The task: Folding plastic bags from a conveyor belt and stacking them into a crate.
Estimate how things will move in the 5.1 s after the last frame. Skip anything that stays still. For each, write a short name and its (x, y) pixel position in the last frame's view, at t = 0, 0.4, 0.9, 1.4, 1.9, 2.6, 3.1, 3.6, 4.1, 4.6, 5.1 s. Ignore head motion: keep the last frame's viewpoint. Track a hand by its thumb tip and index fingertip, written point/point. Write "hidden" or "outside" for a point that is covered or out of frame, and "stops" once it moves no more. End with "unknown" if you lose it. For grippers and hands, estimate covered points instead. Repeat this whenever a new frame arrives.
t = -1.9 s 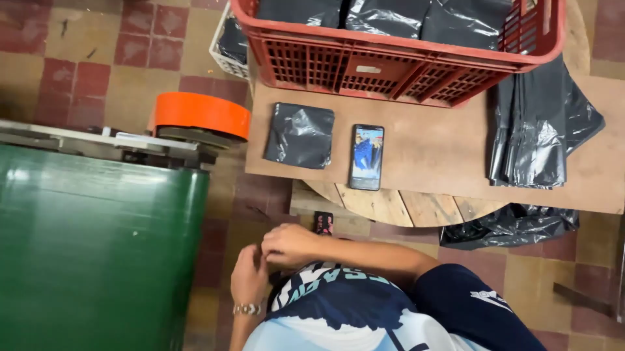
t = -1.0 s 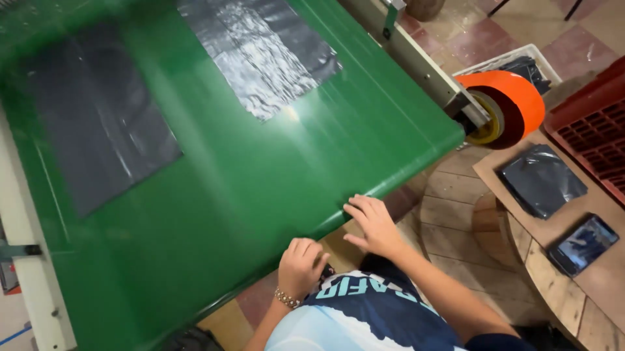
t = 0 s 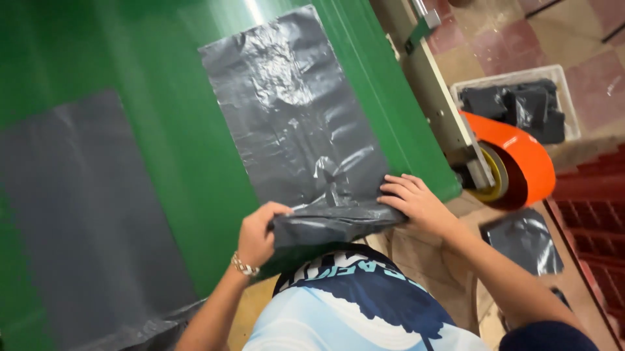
black plastic bag: (298, 132) (293, 103) (285, 96) (289, 88) (289, 93) (288, 107) (290, 106) (287, 103) (319, 117) (332, 113) (326, 111)
left hand: (284, 222)/(291, 215) (223, 85)/(222, 85) (222, 69)/(217, 68) (223, 64)/(214, 58) (225, 73)/(249, 74) (235, 134)/(231, 114) (235, 144)/(239, 132) (258, 149)/(255, 149) (304, 123)/(308, 130) (307, 106)/(289, 105) (178, 315)/(162, 299)
right hand: (392, 229)/(379, 200) (332, 61)/(336, 48) (311, 45)/(327, 24) (311, 35)/(318, 20) (322, 38)/(325, 26) (349, 79)/(330, 72) (351, 91)/(347, 86) (350, 111)/(342, 105) (328, 161)/(327, 165) (359, 125)/(359, 130) (237, 297)/(188, 293)

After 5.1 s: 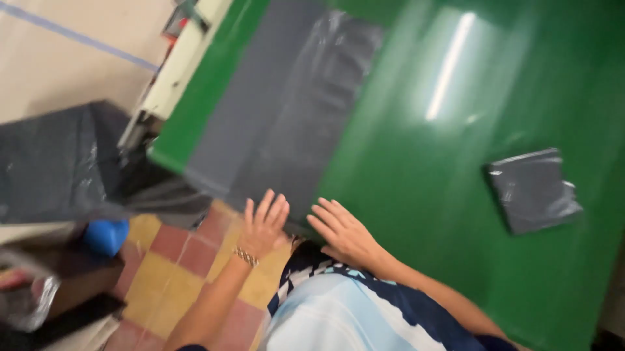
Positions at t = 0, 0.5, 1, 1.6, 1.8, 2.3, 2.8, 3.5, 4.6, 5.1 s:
black plastic bag: (283, 112) (216, 71) (153, 25) (155, 49) (198, 39) (305, 49) (290, 28) (284, 39) (262, 35) (270, 66)
left hand: (284, 222)/(290, 204) (201, 180)/(215, 168) (202, 162)/(206, 159) (205, 174)/(209, 172) (207, 147)/(211, 140) (301, 10)/(297, 6) (250, 67)/(251, 71) (300, 87)/(302, 67) (247, 99)/(247, 85) (268, 145)/(258, 143)
right hand: (323, 251)/(308, 217) (271, 206)/(275, 199) (263, 193)/(267, 190) (263, 202)/(267, 198) (297, 169)/(299, 161) (373, 43)/(383, 42) (340, 104)/(363, 108) (362, 48)/(386, 22) (323, 119)/(320, 119) (259, 145)/(259, 139)

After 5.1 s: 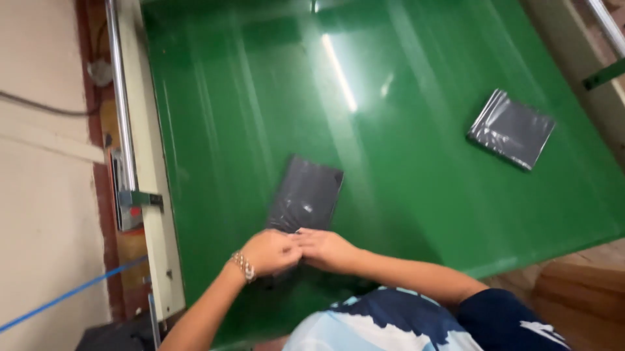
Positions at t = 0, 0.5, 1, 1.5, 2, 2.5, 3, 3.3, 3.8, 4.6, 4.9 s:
black plastic bag: (511, 129) (511, 129) (511, 129) (502, 134) (522, 131) outside outside outside outside hidden hidden
black plastic bag: (305, 207) (310, 192) (405, 182) (507, 129) (527, 128) outside outside outside outside stops
left hand: (302, 251)/(289, 255) (292, 188)/(279, 193) (397, 182)/(383, 180) (492, 111)/(480, 106) (507, 112)/(505, 102) outside outside outside outside outside outside
right hand: (299, 259)/(293, 254) (327, 196)/(321, 197) (417, 193)/(422, 176) (521, 139)/(547, 117) (535, 142)/(579, 112) outside outside outside outside outside outside

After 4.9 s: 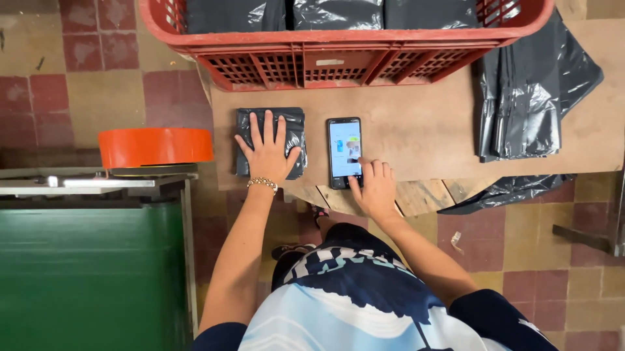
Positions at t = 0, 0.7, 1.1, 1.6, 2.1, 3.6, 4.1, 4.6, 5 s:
black plastic bag: hidden hidden outside outside outside (73, 347) outside outside outside
left hand: (297, 149)/(282, 119) (267, 264)/(260, 250) (233, 311)/(230, 302) (213, 346)/(191, 340) outside outside (166, 339)/(135, 331) outside outside
right hand: (347, 177)/(361, 166) (334, 184)/(341, 164) (336, 182)/(362, 161) (277, 242)/(285, 219) (206, 304)/(154, 320) (11, 290)/outside (132, 314)/(124, 305) (180, 325)/(173, 328) outside

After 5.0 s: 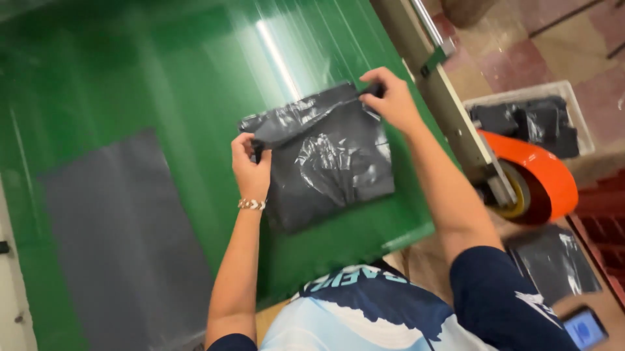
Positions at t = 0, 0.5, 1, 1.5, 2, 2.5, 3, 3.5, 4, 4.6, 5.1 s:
black plastic bag: (320, 158) (311, 132) (312, 141) (319, 141) (318, 147) (323, 165) (324, 173) (342, 214) (361, 193) (575, 301) (583, 322)
left hand: (267, 151)/(252, 136) (281, 194)/(266, 205) (288, 221)/(280, 225) (298, 197)/(275, 196) (331, 165)/(318, 152) (245, 169)/(268, 167) (306, 213)/(302, 210) (329, 184)/(335, 208) (335, 176)/(325, 173) (515, 249)/(514, 239) (516, 252)/(513, 254)
right hand: (363, 98)/(363, 78) (371, 138)/(388, 139) (385, 170)/(391, 170) (384, 143)/(392, 128) (333, 104)/(334, 88) (376, 170)/(367, 169) (369, 176)/(366, 173) (351, 246)/(329, 236) (359, 206)/(358, 199) (540, 299)/(547, 289) (548, 324)/(540, 312)

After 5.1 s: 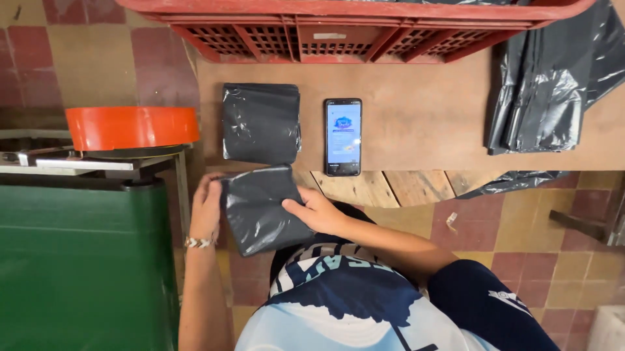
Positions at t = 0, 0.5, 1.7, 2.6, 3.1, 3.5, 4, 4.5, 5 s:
black plastic bag: (266, 209) (255, 136) hidden hidden hidden hidden hidden hidden hidden
left hand: (215, 182)/(225, 178) (218, 134)/(214, 134) outside outside outside outside outside outside outside
right hand: (286, 206)/(276, 201) (280, 137)/(283, 126) outside outside outside outside outside outside outside

